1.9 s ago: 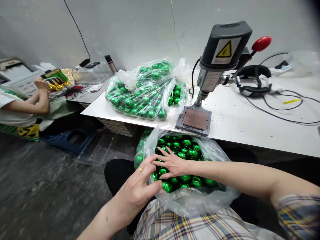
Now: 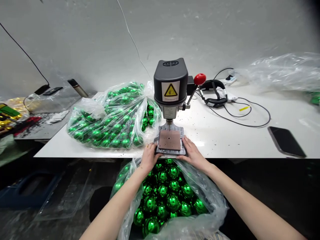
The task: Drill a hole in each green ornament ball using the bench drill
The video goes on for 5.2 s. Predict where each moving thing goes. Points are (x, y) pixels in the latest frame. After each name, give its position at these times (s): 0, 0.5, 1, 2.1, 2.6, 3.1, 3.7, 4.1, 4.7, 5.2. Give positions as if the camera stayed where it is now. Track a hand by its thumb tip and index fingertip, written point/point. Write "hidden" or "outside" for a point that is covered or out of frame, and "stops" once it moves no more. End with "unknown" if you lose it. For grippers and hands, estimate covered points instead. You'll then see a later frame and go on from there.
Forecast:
clear plastic bag of green balls: (167, 199) (168, 190) stops
drill lever with red knob: (199, 79) (199, 79) (199, 79) (195, 78) (196, 77) (196, 77) (196, 77) (196, 77) (202, 100) (197, 126)
shiny green ornament ball: hidden hidden (149, 116) (161, 133) (166, 132) (166, 133) (170, 135) stops
left hand: (161, 154)/(159, 145) (152, 133)/(153, 133) (152, 121)/(151, 114) (161, 132)/(159, 130) (169, 136)/(164, 128) (167, 136)/(164, 129) (173, 140)/(169, 131) stops
right hand: (177, 157)/(181, 137) (178, 157)/(181, 136) (192, 134)/(191, 126) (190, 68)/(193, 59) (190, 57)/(191, 58) unknown

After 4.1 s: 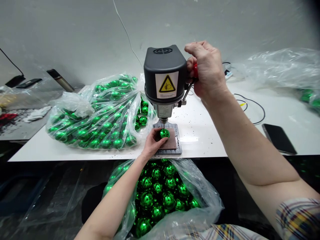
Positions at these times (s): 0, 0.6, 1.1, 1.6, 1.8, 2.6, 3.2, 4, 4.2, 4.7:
drill lever with red knob: (196, 70) (206, 98) (197, 127) (202, 83) (201, 82) (199, 81) (200, 81) (200, 78) (200, 78) (203, 90)
shiny green ornament ball: (164, 134) (164, 135) (164, 135) (160, 149) hidden hidden hidden hidden hidden hidden
shiny green ornament ball: hidden hidden hidden hidden hidden (147, 127) (152, 133) (163, 134) stops
left hand: (168, 138)/(163, 130) (168, 138)/(163, 130) (168, 139)/(163, 130) (163, 151)/(159, 144) (147, 127)/(149, 128) (142, 123)/(146, 123) (154, 133)/(153, 129) (168, 138)/(164, 128) stops
right hand: (187, 47)/(190, 51) (197, 73)/(200, 110) (182, 123)/(198, 135) (193, 47)/(199, 81) (192, 54)/(199, 81) (192, 50)/(198, 82) (200, 39)/(198, 81) (199, 40)/(199, 81) (200, 39)/(199, 80) (194, 62)/(198, 95)

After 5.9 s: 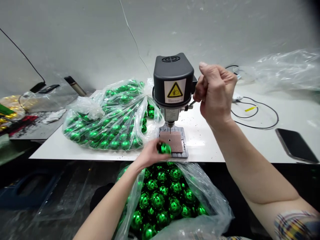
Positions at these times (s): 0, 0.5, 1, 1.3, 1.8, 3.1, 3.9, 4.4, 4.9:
drill lever with red knob: (209, 88) (208, 88) (208, 88) (208, 87) (209, 86) (208, 121) (209, 96) (207, 93) (207, 92)
shiny green ornament ball: hidden (143, 120) (149, 125) (155, 131) (162, 134) (171, 137) (167, 138) hidden hidden
left hand: (169, 157)/(166, 145) (144, 130)/(146, 126) (145, 122)/(148, 123) (152, 127)/(155, 128) (165, 136)/(158, 131) (175, 142)/(168, 134) (172, 143)/(164, 136) (155, 130)/(156, 129) (146, 118)/(142, 115)
right hand: (201, 60)/(205, 88) (201, 59)/(206, 88) (200, 61)/(206, 88) (198, 63)/(206, 88) (203, 57)/(206, 86) (197, 110)/(209, 127) (200, 81)/(205, 103) (198, 69)/(206, 95) (198, 70)/(205, 95)

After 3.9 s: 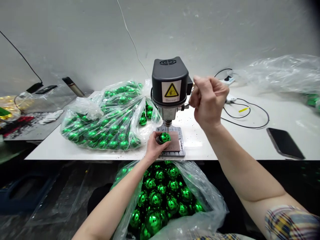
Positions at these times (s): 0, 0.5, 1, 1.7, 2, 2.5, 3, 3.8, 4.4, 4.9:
drill lever with red knob: (202, 97) (201, 94) (201, 93) (201, 92) (201, 92) (201, 93) (202, 106) (197, 127) (199, 91) (200, 92)
shiny green ornament ball: hidden hidden (143, 118) (161, 132) (166, 135) (168, 137) (168, 137) (169, 137) (157, 175) hidden
left hand: (169, 143)/(162, 136) (154, 130)/(154, 129) (145, 119)/(141, 115) (163, 134)/(159, 128) (168, 138)/(163, 132) (172, 141)/(166, 132) (172, 141)/(165, 133) (172, 141)/(166, 134) (161, 173)/(159, 163) (150, 125)/(149, 119)
right hand: (194, 83)/(199, 103) (192, 73)/(200, 96) (192, 73)/(199, 96) (193, 70)/(199, 94) (194, 69)/(202, 94) (196, 68)/(200, 94) (192, 91)/(202, 112) (187, 122)/(201, 135) (193, 73)/(200, 91) (193, 73)/(200, 94)

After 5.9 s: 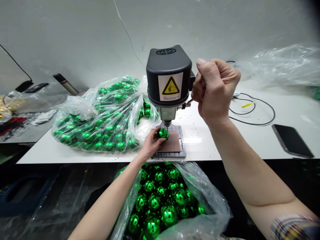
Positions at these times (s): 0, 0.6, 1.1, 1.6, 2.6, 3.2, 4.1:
drill lever with red knob: (207, 85) (207, 86) (208, 95) (208, 97) (207, 86) (204, 82) (205, 83)
shiny green ornament ball: hidden hidden hidden hidden hidden (147, 113) (147, 121)
left hand: (165, 139)/(162, 127) (172, 141)/(166, 132) (173, 142)/(165, 133) (172, 141)/(165, 134) (169, 141)/(162, 135) (146, 113)/(149, 112) (144, 119)/(144, 117)
right hand: (202, 52)/(206, 85) (201, 56)/(207, 89) (198, 69)/(206, 99) (197, 74)/(206, 103) (195, 69)/(203, 92) (192, 55)/(202, 81) (192, 58)/(203, 82)

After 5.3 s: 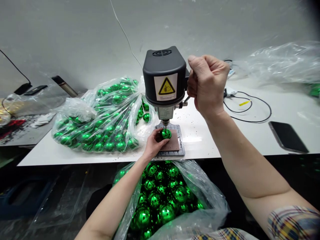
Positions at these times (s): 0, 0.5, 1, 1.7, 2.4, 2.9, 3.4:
drill lever with red knob: (201, 80) (201, 82) (203, 116) (202, 86) stops
shiny green ornament ball: (166, 135) (166, 136) (167, 135) (161, 139) hidden hidden hidden
shiny green ornament ball: (146, 117) (146, 117) (146, 117) (146, 117) (147, 116) (141, 123) (160, 131)
left hand: (169, 140)/(164, 129) (171, 141)/(163, 132) (171, 141)/(163, 132) (167, 145)/(158, 137) (149, 121)/(150, 116) (137, 119)/(144, 121) (160, 133)/(157, 126)
right hand: (191, 49)/(199, 78) (189, 54)/(201, 84) (190, 104)/(203, 124) (191, 62)/(200, 86) (188, 60)/(201, 85) (191, 59)/(198, 85) (192, 53)/(201, 84)

